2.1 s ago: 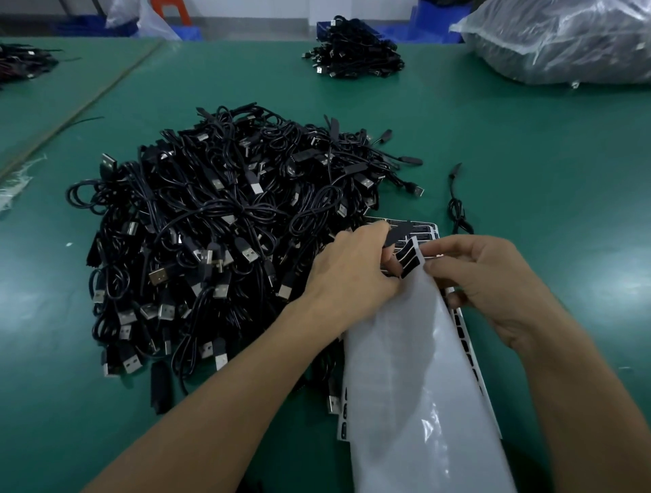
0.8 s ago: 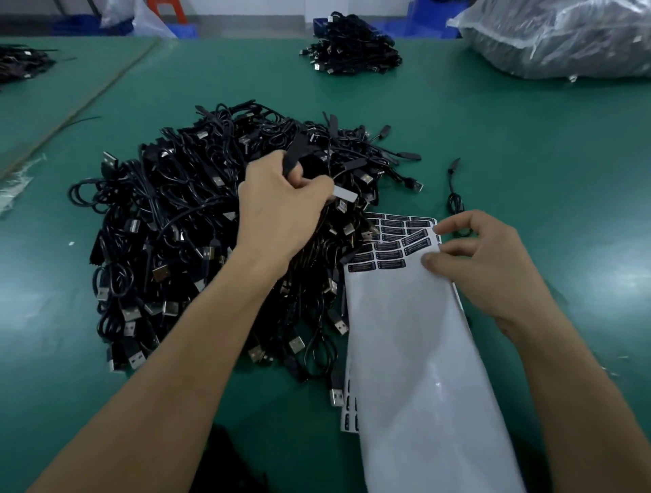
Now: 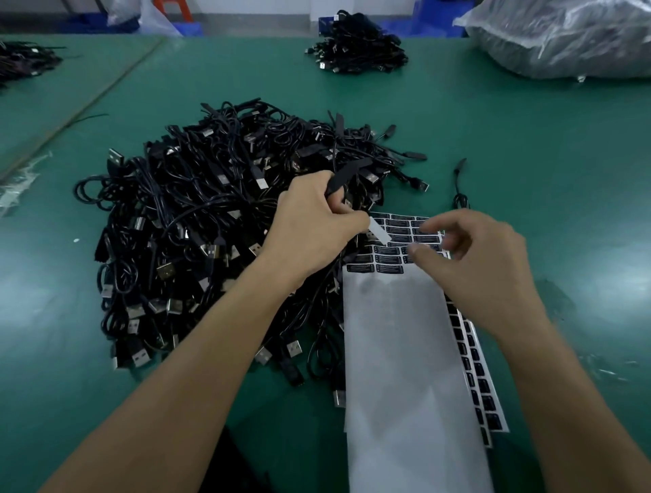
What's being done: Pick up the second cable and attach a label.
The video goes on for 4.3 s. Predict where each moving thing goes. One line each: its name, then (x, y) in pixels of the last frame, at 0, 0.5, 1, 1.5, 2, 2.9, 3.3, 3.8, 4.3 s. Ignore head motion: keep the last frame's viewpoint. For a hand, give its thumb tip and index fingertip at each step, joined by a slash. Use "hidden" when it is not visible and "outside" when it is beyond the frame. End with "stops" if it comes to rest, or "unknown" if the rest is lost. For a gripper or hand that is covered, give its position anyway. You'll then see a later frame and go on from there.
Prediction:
black bundled USB cable: (341, 183) (353, 191) (288, 245) (336, 312) (336, 314) (331, 312) (332, 313) (327, 301) (328, 300)
small black sticker label: (378, 231) (391, 235) (397, 234) (393, 230) (393, 231) (380, 242) (381, 240) (372, 227) (380, 227)
left hand: (359, 219)/(329, 205) (383, 227)/(347, 217) (308, 153)/(320, 169) (351, 216)/(368, 235) (347, 227)/(368, 230) (388, 237)/(381, 245) (380, 234)/(376, 241) (360, 213)/(354, 225) (367, 212)/(361, 220)
right hand: (407, 246)/(418, 232) (387, 240)/(385, 247) (396, 236)/(399, 233) (395, 233)/(393, 220) (386, 240)/(391, 219) (369, 260)/(386, 220) (369, 258)/(389, 218) (362, 252)/(367, 251) (370, 244)/(377, 238)

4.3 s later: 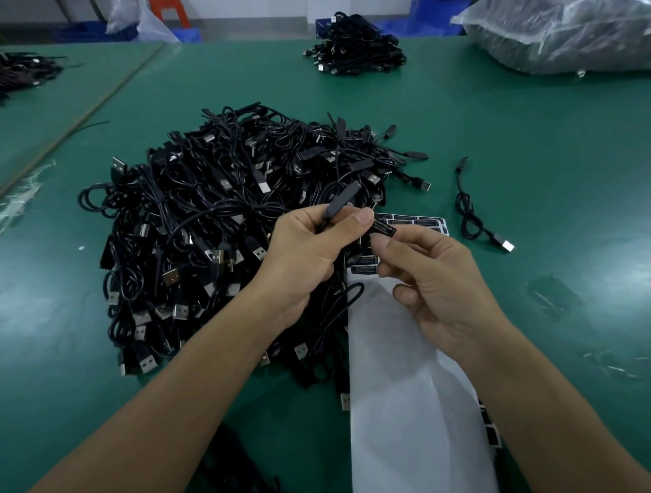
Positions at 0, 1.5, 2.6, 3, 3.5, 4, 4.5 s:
black bundled USB cable: (334, 302) (336, 310) (340, 319) stops
left hand: (370, 213)/(365, 221) (370, 219)/(374, 236) (364, 239)/(360, 270) (362, 239)/(360, 269) (363, 239)/(360, 268) (366, 239)/(358, 270) (370, 240)/(365, 271)
right hand: (374, 245)/(381, 238) (383, 233)/(380, 241) (388, 227)/(384, 234) stops

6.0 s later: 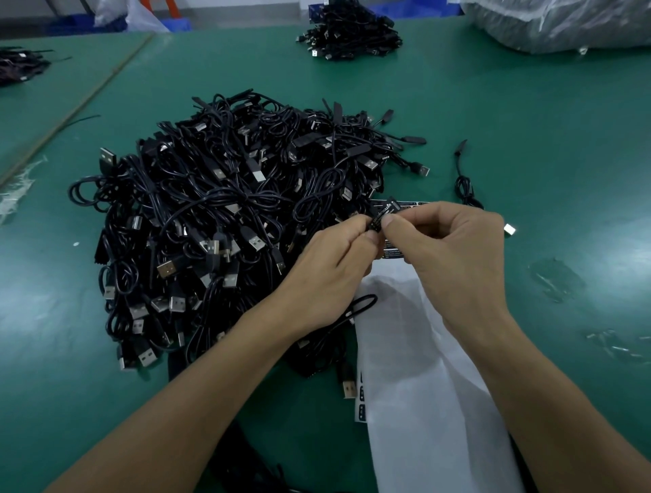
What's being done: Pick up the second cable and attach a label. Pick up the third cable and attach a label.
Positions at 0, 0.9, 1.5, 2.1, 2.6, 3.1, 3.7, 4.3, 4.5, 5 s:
black bundled USB cable: (344, 313) (342, 312) (343, 310) (333, 278) (394, 260) (470, 185) (482, 179) stops
black bundled USB cable: hidden hidden hidden hidden hidden hidden (325, 195) (374, 215) (365, 242) (407, 205)
small black sticker label: (384, 215) (390, 213) (393, 208) (346, 177) hidden hidden hidden hidden hidden hidden
left hand: (380, 230)/(368, 260) (383, 211)/(371, 258) (378, 212)/(384, 230) (346, 181)/(353, 200) (316, 155)/(316, 169) (314, 173)/(318, 181) (315, 210)/(312, 169) (357, 237)/(362, 225) (366, 182)/(343, 208) (326, 184)/(320, 167)
right hand: (386, 216)/(385, 219) (389, 210)/(386, 213) (429, 182)/(396, 199) (312, 289)/(321, 281) (375, 224)/(381, 222) (480, 158)/(474, 162) (333, 206)/(323, 169) (374, 173)/(361, 176) (355, 213)/(353, 188) (412, 177)/(417, 136)

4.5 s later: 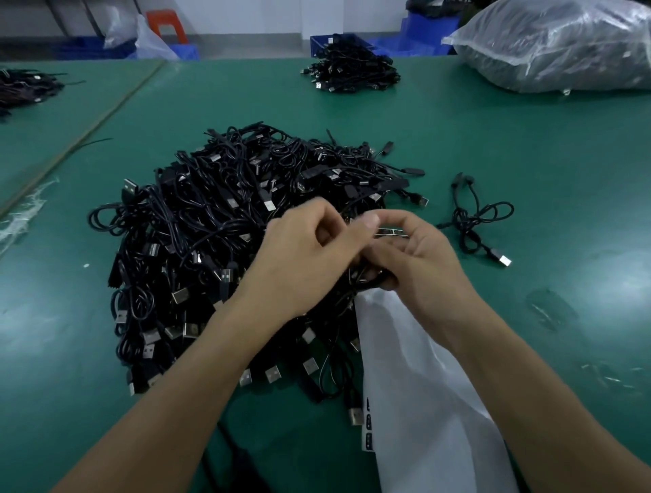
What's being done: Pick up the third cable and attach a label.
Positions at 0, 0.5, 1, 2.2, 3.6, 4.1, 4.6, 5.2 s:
black bundled USB cable: (371, 272) (411, 239) (341, 302) (384, 240) (391, 248) stops
left hand: (374, 219)/(351, 240) (334, 216)/(328, 198) (331, 197)/(356, 221) (404, 263)/(371, 268) (413, 271)/(373, 273) (386, 264)/(370, 271) (411, 275)/(373, 273) (389, 264)/(368, 268)
right hand: (361, 244)/(360, 220) (416, 213)/(421, 176) (333, 288)/(329, 282) (412, 268)/(410, 271) (406, 269)/(405, 264) (406, 270)/(404, 266) (405, 271)/(405, 262) (403, 273)/(405, 267)

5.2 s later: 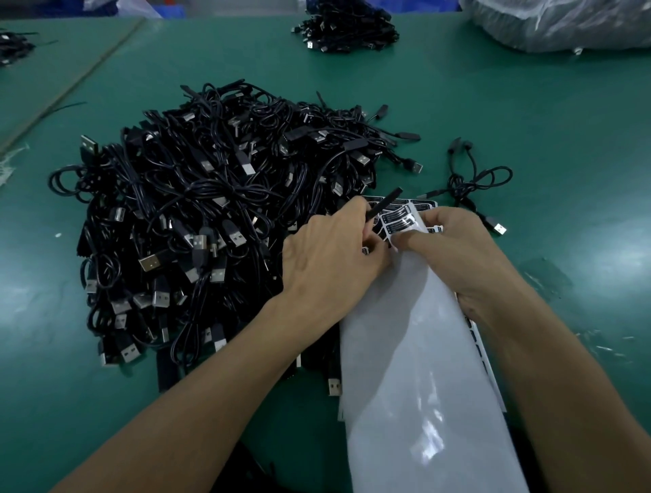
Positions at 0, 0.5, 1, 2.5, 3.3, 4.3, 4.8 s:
black bundled USB cable: (373, 211) (370, 204) (370, 205) (304, 263) (303, 300) (299, 283) (298, 283)
white backing sheet with a few black labels: (417, 353) (430, 351) (413, 357) (393, 355) (412, 357) stops
small black sticker label: hidden (376, 240) (378, 244) (357, 216) (369, 215) (388, 194) (374, 217)
left hand: (376, 231)/(353, 235) (395, 243)/(359, 234) (395, 236)/(360, 233) (345, 210)/(305, 193) (360, 221)/(323, 208) (338, 186)/(371, 229) (365, 187)/(353, 202)
right hand: (391, 241)/(394, 235) (398, 234)/(398, 226) (393, 242)/(392, 229) (380, 252)/(405, 241) (373, 219)/(368, 236) (387, 203)/(385, 211) (369, 237)/(374, 238)

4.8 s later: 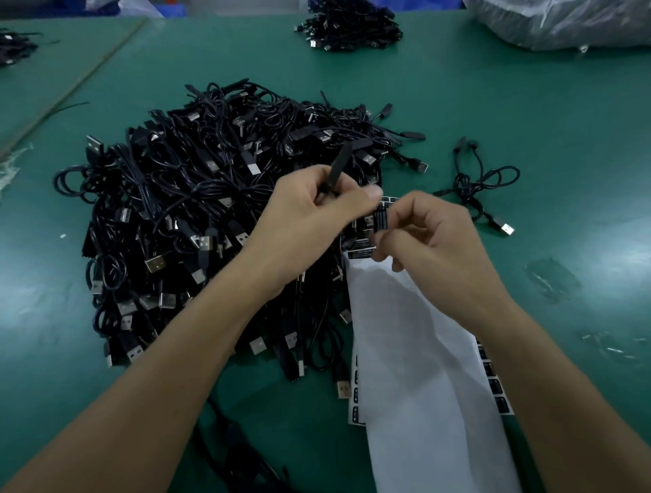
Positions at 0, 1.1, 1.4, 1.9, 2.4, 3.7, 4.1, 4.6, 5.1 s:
black bundled USB cable: (305, 285) (303, 278) (309, 285) (308, 289) (311, 302) (315, 305) stops
small black sticker label: (381, 218) (375, 211) (390, 202) (388, 196) (413, 185) (385, 207) (389, 208) (380, 215) (379, 214)
left hand: (372, 188)/(360, 203) (370, 196)/(364, 197) (384, 188)/(381, 193) (372, 186)/(371, 186) (341, 176)/(353, 196) (366, 218)/(371, 227) (351, 219)/(368, 235) (346, 222)/(371, 229) (354, 224)/(366, 236)
right hand: (376, 238)/(381, 239) (373, 230)/(392, 206) (365, 222)/(357, 216) (376, 211)/(375, 211) (402, 190)/(406, 203) (384, 211)/(379, 221) (388, 212)/(383, 220) (380, 214)/(381, 228) (377, 215)/(380, 227)

